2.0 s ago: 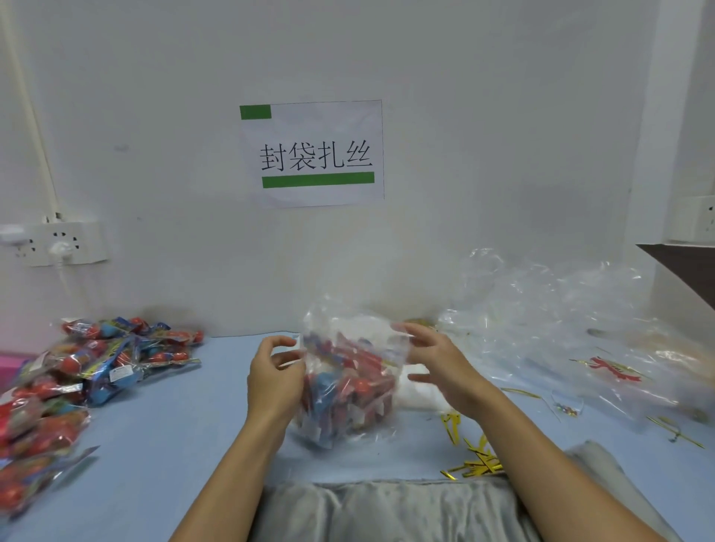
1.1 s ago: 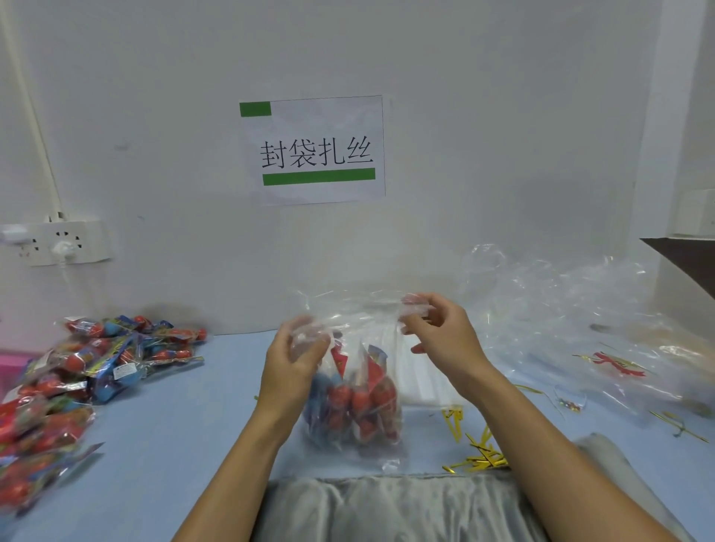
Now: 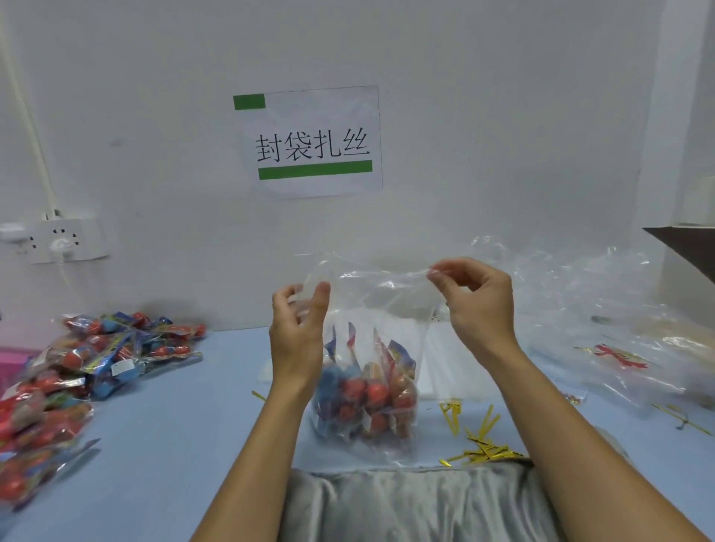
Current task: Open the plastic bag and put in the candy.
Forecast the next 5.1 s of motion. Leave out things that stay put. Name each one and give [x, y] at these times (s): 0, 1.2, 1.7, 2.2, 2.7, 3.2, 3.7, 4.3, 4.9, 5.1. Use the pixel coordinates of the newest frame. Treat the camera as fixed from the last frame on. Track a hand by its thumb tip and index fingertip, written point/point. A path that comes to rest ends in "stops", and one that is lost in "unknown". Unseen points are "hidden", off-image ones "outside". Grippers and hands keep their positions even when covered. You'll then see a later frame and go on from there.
clear bag filled with candy: [365, 386] [369, 387] [381, 406] [358, 374] [383, 404] [376, 398] [400, 408] [399, 381] [406, 346] [394, 339]
left hand: [322, 283]/[310, 284] [338, 282]/[327, 285] [424, 369]/[405, 320] [346, 318]/[351, 321] [396, 332]/[398, 333] [378, 321]/[390, 334] [404, 332]/[419, 324] [402, 340]/[375, 300] [397, 397]/[392, 305] [403, 376]/[378, 300]
right hand: [427, 270]/[430, 270] [397, 286]/[379, 290] [369, 309]/[355, 299] [339, 378]/[339, 335] [351, 379]/[369, 405] [359, 369]/[351, 358] [373, 361]/[372, 352] [405, 324]/[387, 323] [424, 341]/[404, 333] [414, 328]/[392, 323]

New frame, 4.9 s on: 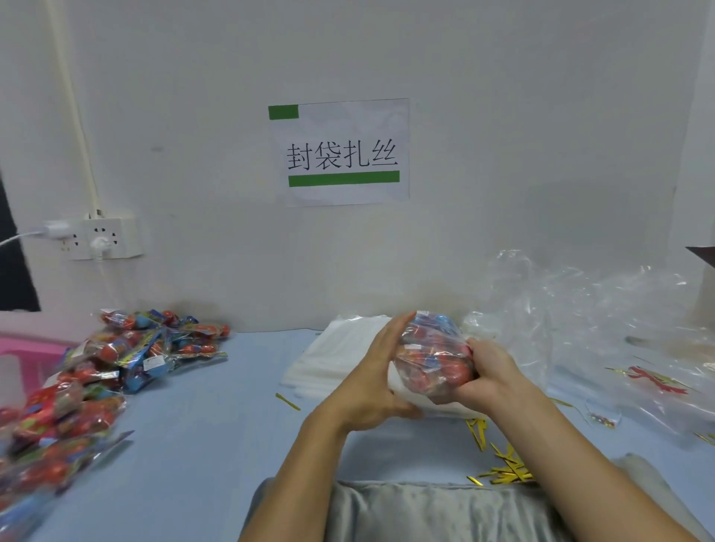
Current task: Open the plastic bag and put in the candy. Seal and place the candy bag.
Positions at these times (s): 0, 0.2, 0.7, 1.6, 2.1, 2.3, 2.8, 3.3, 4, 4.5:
clear bag filled with candy: [433, 358] [422, 349] [394, 358] [415, 344] [424, 386] [424, 415] [410, 415] [410, 410] [379, 385] [374, 386]
gold twist tie: hidden hidden hidden hidden hidden hidden hidden hidden [475, 433] [460, 428]
left hand: [424, 409]/[421, 316] [432, 387]/[408, 310] [364, 302]/[397, 328] [423, 349]/[408, 320] [392, 327]/[370, 309] [441, 357]/[444, 325] [395, 327]/[396, 327] [422, 344]/[428, 346] [362, 328]/[367, 346] [358, 329]/[366, 346]
right hand: [451, 353]/[432, 344] [441, 340]/[419, 333] [419, 295]/[389, 288] [440, 316]/[420, 317] [418, 325]/[397, 319] [403, 356]/[378, 368] [387, 351]/[396, 366] [404, 356]/[404, 357] [471, 402]/[483, 404] [455, 433]/[481, 415]

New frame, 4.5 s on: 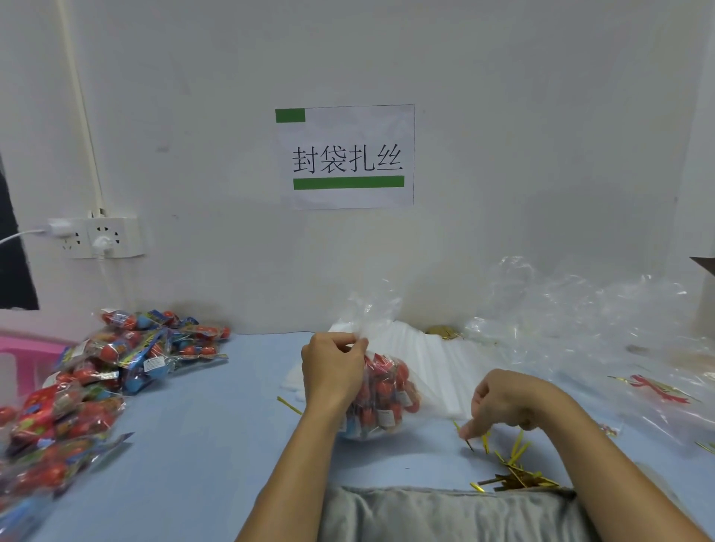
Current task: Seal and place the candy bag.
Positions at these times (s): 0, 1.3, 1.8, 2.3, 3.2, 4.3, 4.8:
clear bag filled with candy: [378, 391] [417, 394] [413, 398] [426, 408] [430, 411] stops
gold twist tie: [463, 435] [433, 338] hidden hidden hidden [420, 353] [426, 355]
left hand: [362, 334]/[369, 350] [414, 335]/[417, 333] [403, 336]/[408, 338] [421, 347]/[428, 348] [424, 354]/[441, 346] [417, 359]/[426, 360] [416, 348]/[424, 357]
right hand: [458, 439]/[484, 421] [412, 341]/[413, 350] [422, 349]/[399, 348] [421, 368]/[412, 360] [417, 362]/[409, 357] [423, 346]/[420, 357] [423, 357]/[427, 367]

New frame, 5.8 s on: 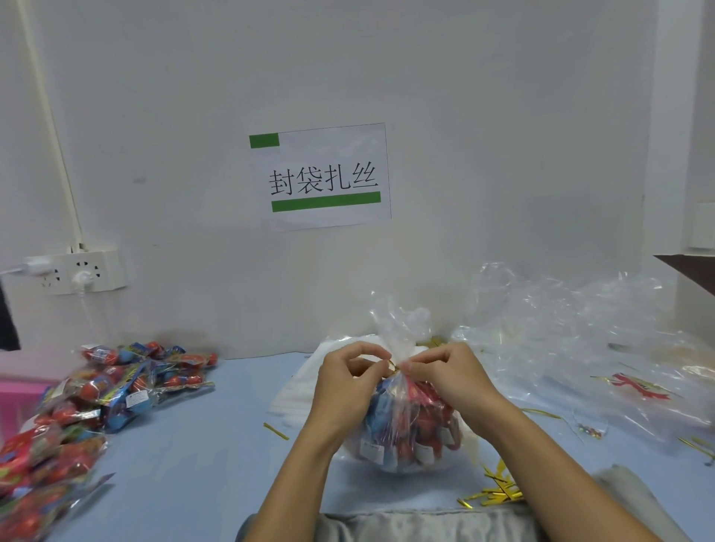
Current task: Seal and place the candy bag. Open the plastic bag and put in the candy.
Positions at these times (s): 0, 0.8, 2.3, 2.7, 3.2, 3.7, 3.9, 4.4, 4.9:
clear bag filled with candy: [404, 420] [405, 418] [424, 380] [391, 358] [426, 412] outside hidden hidden hidden
left hand: [386, 361]/[392, 360] [389, 359]/[390, 369] [390, 345]/[375, 336] [401, 352]/[379, 331] [369, 346]/[384, 371] [370, 360]/[381, 364] [383, 383]/[395, 388] [383, 406]/[381, 378] [391, 406]/[387, 385]
right hand: [400, 366]/[395, 369] [397, 357]/[392, 361] [446, 327]/[440, 333] [419, 332]/[417, 338] [427, 386]/[440, 404] [466, 331]/[464, 319] [459, 382]/[448, 370] [465, 403]/[471, 396] [480, 361]/[465, 367]

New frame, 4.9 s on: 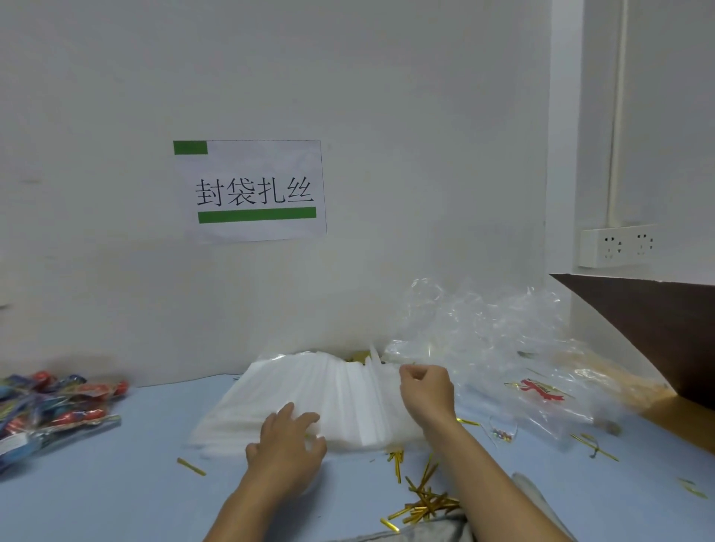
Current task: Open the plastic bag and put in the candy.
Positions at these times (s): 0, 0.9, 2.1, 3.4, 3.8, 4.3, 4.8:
empty clear plastic bag: [391, 397] [369, 395] [314, 390] [348, 371] [333, 387] [315, 389] [306, 411]
left hand: [320, 427]/[318, 405] [376, 455]/[366, 406] [259, 363]/[270, 385] [366, 409]/[353, 386] [300, 383]/[280, 384] [261, 373]/[256, 368] [279, 377]/[292, 390]
right hand: [408, 375]/[394, 381] [389, 376]/[378, 389] [361, 340]/[356, 331] [328, 363]/[317, 375] [374, 365]/[368, 362] [367, 351]/[364, 358] [333, 385]/[320, 363]

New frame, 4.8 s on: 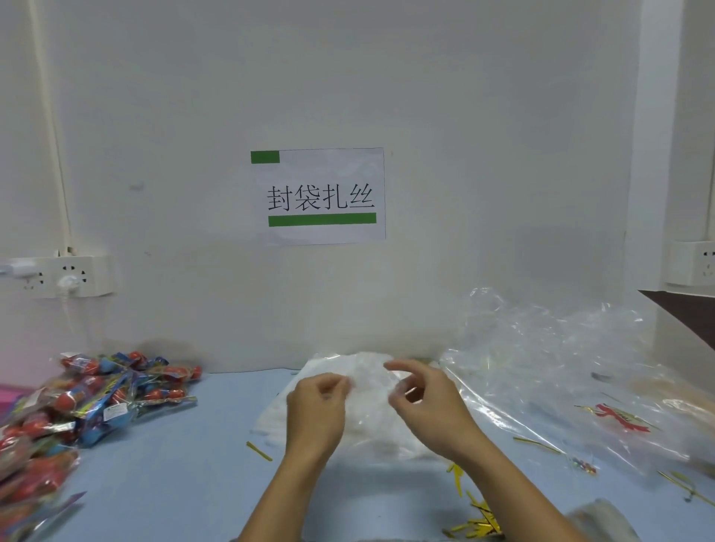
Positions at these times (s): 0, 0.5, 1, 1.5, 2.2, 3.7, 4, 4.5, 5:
empty clear plastic bag: [369, 411] [378, 430] [388, 419] [385, 406] [369, 416] [420, 423] [415, 427] [407, 419] [395, 416]
bunch of colorful candy packets: [166, 381] [166, 381] [166, 381] [166, 381] [166, 381] [184, 373] [188, 373] [304, 321] [393, 335]
left hand: [343, 376]/[356, 390] [365, 375]/[371, 391] [360, 404]/[352, 395] [360, 394]/[346, 373] [341, 396]/[344, 393] [202, 392]/[210, 357] [194, 393]/[206, 369] [273, 305]/[287, 306] [368, 337]/[375, 323]
right hand: [395, 389]/[382, 366] [360, 416]/[368, 385] [423, 380]/[407, 360] [424, 395]/[416, 375] [383, 406]/[379, 388] [479, 363]/[461, 352] [466, 362]/[452, 351] [431, 362]/[416, 354] [388, 359]/[395, 322]

